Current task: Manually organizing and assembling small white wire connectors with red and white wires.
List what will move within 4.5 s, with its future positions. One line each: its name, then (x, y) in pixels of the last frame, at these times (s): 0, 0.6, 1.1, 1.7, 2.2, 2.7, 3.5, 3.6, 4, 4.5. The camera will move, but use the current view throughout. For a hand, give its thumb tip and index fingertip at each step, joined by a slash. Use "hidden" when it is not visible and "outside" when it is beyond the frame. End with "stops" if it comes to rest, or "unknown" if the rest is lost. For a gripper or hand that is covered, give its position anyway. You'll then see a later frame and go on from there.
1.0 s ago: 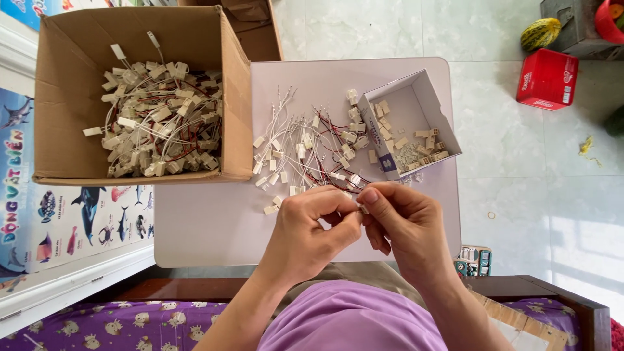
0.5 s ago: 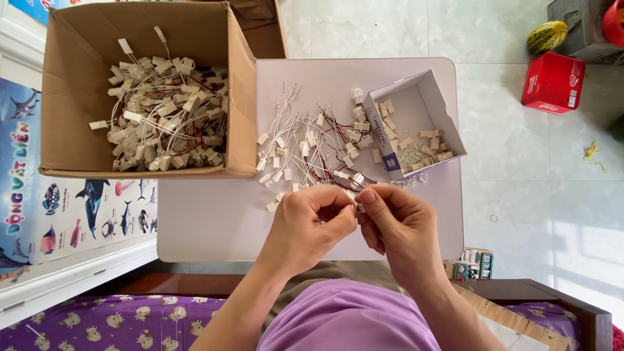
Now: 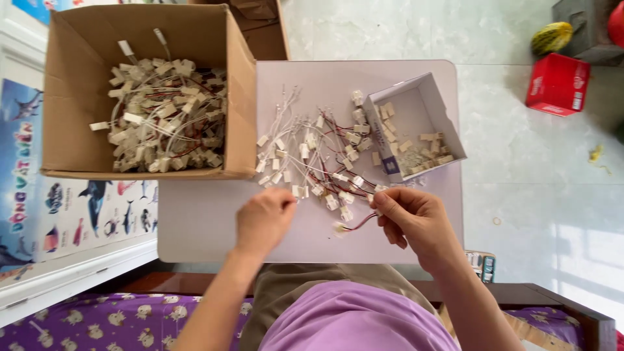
white connector with red and black wires: (360, 223) (336, 215) (340, 215) (350, 208) (348, 217) (346, 240) (345, 212) (346, 205) (347, 206) (362, 203)
white connector with white wires: hidden hidden hidden hidden hidden hidden (316, 165) (324, 159) (320, 193) (315, 243)
left hand: (291, 202)/(289, 203) (331, 214)/(330, 207) (335, 219)/(339, 208) (348, 219)/(350, 201) (342, 218)/(347, 205) (314, 179)/(313, 172) (309, 171)/(305, 169) (316, 171)/(313, 168) (346, 191)/(347, 187) (349, 192)/(354, 197)
right hand: (382, 195)/(374, 207) (344, 208)/(341, 220) (351, 207)/(342, 216) (365, 201)/(361, 201) (360, 205)/(360, 211) (359, 208)/(356, 222) (344, 182)/(350, 165) (343, 183)/(347, 162) (363, 177)/(348, 175) (378, 184)/(368, 184)

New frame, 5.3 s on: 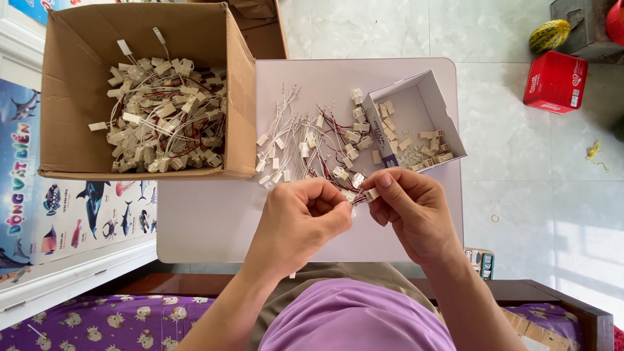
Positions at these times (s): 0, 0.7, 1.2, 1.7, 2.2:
left hand: (347, 207)/(342, 214) (348, 212)/(336, 216) (345, 212)/(341, 221) (347, 202)/(348, 203) (348, 204)/(349, 211)
right hand: (386, 177)/(367, 187) (373, 179)/(362, 183) (372, 189)/(360, 193) (370, 183)/(359, 187) (361, 193)/(352, 194)

